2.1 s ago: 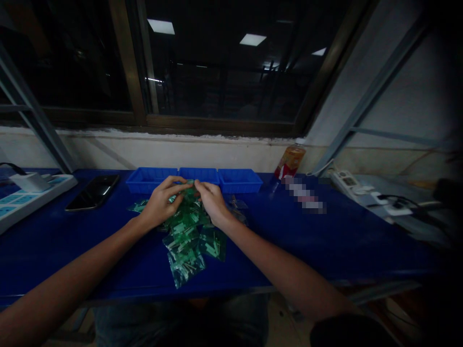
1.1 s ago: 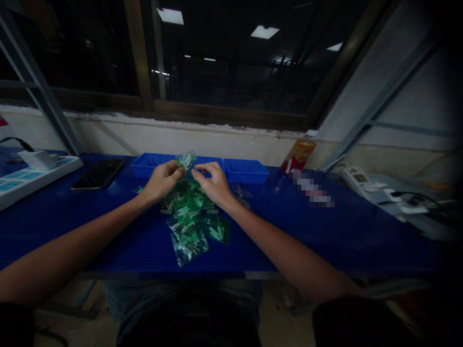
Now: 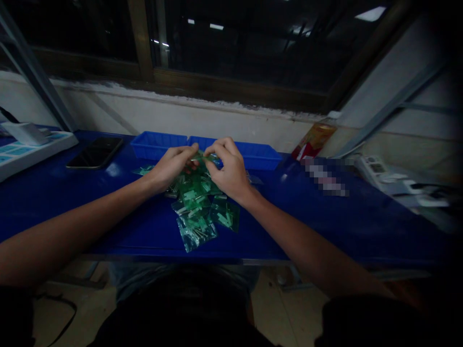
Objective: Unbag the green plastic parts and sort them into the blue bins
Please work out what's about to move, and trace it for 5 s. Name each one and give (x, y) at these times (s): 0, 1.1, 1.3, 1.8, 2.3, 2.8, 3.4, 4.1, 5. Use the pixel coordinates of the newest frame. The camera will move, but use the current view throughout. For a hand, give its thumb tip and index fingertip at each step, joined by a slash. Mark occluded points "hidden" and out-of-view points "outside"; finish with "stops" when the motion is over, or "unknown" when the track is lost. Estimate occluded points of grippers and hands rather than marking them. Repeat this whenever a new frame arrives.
small green plastic bag of parts: (202, 157) (195, 150) (194, 152) (196, 154) (202, 156) (207, 151) (203, 146) (201, 156) (212, 156)
left hand: (195, 141)/(201, 159) (189, 135)/(195, 160) (191, 135)/(196, 160) (196, 149)/(201, 147) (194, 165)/(215, 164) (195, 167)/(211, 165) (194, 165)/(207, 164) (197, 175)/(208, 176) (206, 160)/(210, 165)
right hand: (210, 156)/(205, 155) (202, 157)/(195, 156) (204, 160)/(192, 154) (205, 150)/(200, 154) (210, 153)/(210, 145) (209, 152)/(210, 148) (204, 149)/(208, 145) (205, 158)/(206, 154) (223, 165)/(211, 159)

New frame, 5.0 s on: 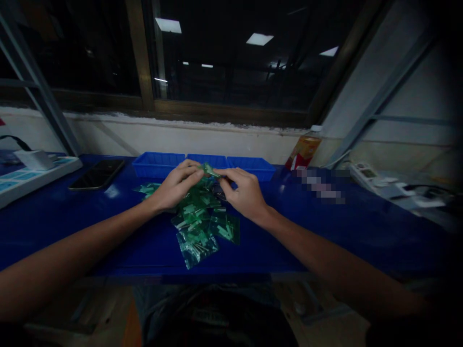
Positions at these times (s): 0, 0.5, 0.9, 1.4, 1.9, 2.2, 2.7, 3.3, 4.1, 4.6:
left hand: (203, 176)/(206, 181) (203, 175)/(201, 182) (202, 176)/(198, 183) (196, 181)/(211, 177) (196, 163)/(203, 173) (201, 167)/(202, 174) (208, 177)/(208, 166) (202, 169)/(204, 173) (204, 185)/(210, 182) (207, 179)/(212, 178)
right hand: (219, 180)/(208, 175) (218, 182)/(202, 175) (214, 175)/(211, 182) (214, 177)/(213, 180) (219, 172)/(219, 176) (216, 177)/(216, 177) (210, 185)/(214, 173) (220, 176)/(220, 176) (218, 179)/(217, 185) (219, 174)/(219, 179)

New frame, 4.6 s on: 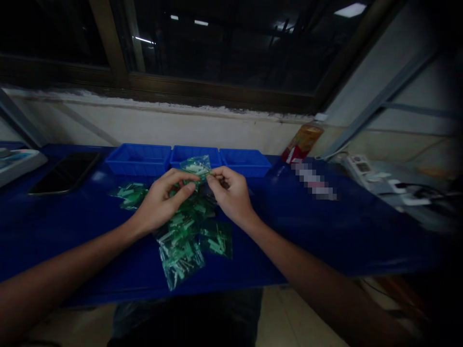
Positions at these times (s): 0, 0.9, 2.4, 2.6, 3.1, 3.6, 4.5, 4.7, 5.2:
small green plastic bag of parts: (197, 169) (188, 177) (198, 171) (188, 169) (186, 173) (198, 179) (190, 176) (198, 181) (185, 183)
left hand: (194, 185)/(200, 181) (182, 179)/(188, 174) (190, 181)/(188, 175) (174, 163)/(183, 179) (181, 171)/(176, 171) (186, 187)/(194, 185) (188, 181)/(184, 181) (187, 189)/(193, 190) (185, 171)/(187, 181)
right hand: (208, 178)/(208, 182) (195, 174)/(195, 187) (203, 173)/(202, 175) (202, 175)/(194, 173) (202, 177)/(194, 175) (202, 176)/(202, 164) (201, 174)/(195, 182) (204, 171)/(200, 181) (199, 189)/(185, 186)

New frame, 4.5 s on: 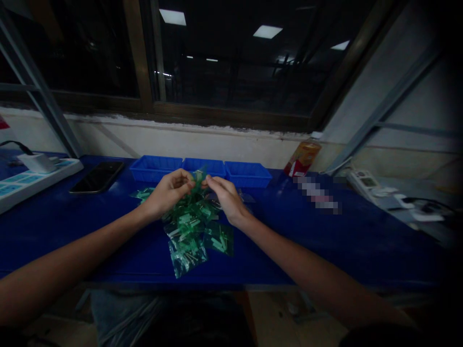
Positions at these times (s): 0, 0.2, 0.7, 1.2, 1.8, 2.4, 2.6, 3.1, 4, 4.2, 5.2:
small green plastic bag of parts: (198, 179) (204, 183) (193, 184) (144, 148) (149, 197) (145, 192) stops
small green plastic bag of parts: hidden hidden hidden hidden (194, 193) (201, 186) (203, 186) (191, 185) (194, 187) (194, 187) (206, 178)
left hand: (196, 184)/(193, 184) (195, 191)/(200, 192) (194, 175)/(196, 184) (139, 147)/(136, 143) (170, 183)/(164, 187) (194, 189)/(196, 191) (198, 196)/(200, 198) (186, 167)/(191, 192) (193, 183)/(193, 189) (193, 184)/(193, 190) (194, 187)/(202, 184)
right hand: (208, 178)/(202, 185) (210, 175)/(206, 185) (205, 191)/(193, 187) (197, 198)/(193, 193) (194, 204)/(192, 201) (201, 186)/(199, 196) (204, 184)/(204, 199) (202, 191)/(191, 186) (205, 197)/(192, 187) (205, 198)/(192, 186) (212, 178)/(209, 180)

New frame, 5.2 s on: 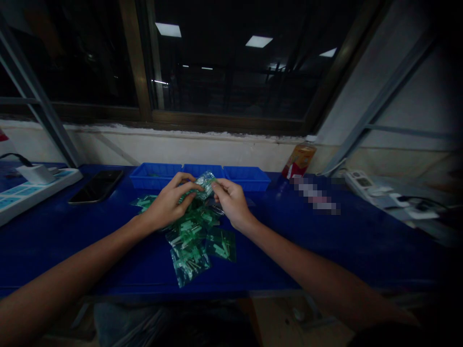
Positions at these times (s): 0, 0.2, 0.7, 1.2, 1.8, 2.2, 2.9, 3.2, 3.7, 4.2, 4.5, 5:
small green plastic bag of parts: (205, 184) (201, 186) (193, 186) (200, 190) (190, 191) (192, 187) (200, 183) (195, 184) (201, 185) (206, 188) (193, 186) (204, 186)
left hand: (194, 193)/(202, 190) (195, 189)/(197, 193) (194, 183)/(192, 190) (186, 194)/(198, 188) (187, 176)/(197, 188) (193, 188)/(191, 174) (201, 197)/(203, 194) (188, 178)/(197, 196) (197, 192)/(202, 188) (196, 198)/(207, 183) (190, 179)/(199, 191) (193, 193)/(204, 186)
right hand: (212, 183)/(208, 186) (210, 188)/(203, 184) (206, 200)/(193, 189) (206, 187)/(204, 193) (204, 197)/(196, 196) (202, 198)/(196, 193) (209, 187)/(203, 190) (205, 194)/(196, 191) (205, 191)/(202, 193) (213, 180)/(210, 185) (211, 188)/(200, 185) (209, 180)/(206, 191)

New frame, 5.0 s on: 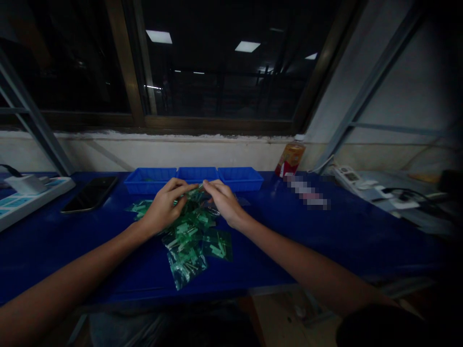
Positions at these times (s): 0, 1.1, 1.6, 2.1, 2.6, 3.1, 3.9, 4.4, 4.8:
small green plastic bag of parts: (199, 188) (198, 191) (200, 188) (189, 184) (194, 190) (187, 187) (192, 190) (202, 187) (192, 191)
left hand: (188, 195)/(198, 188) (188, 194)/(194, 189) (194, 202)/(199, 194) (188, 188)/(184, 190) (191, 195)/(191, 195) (187, 190)/(189, 190) (185, 184)/(186, 196) (191, 195)/(199, 189) (182, 178)/(189, 195)
right hand: (203, 182)/(201, 193) (206, 183)/(202, 196) (207, 185)/(204, 189) (198, 197)/(191, 194) (202, 191)/(200, 193) (202, 197)/(191, 192) (201, 197)/(190, 189) (211, 179)/(207, 205) (201, 194)/(197, 197)

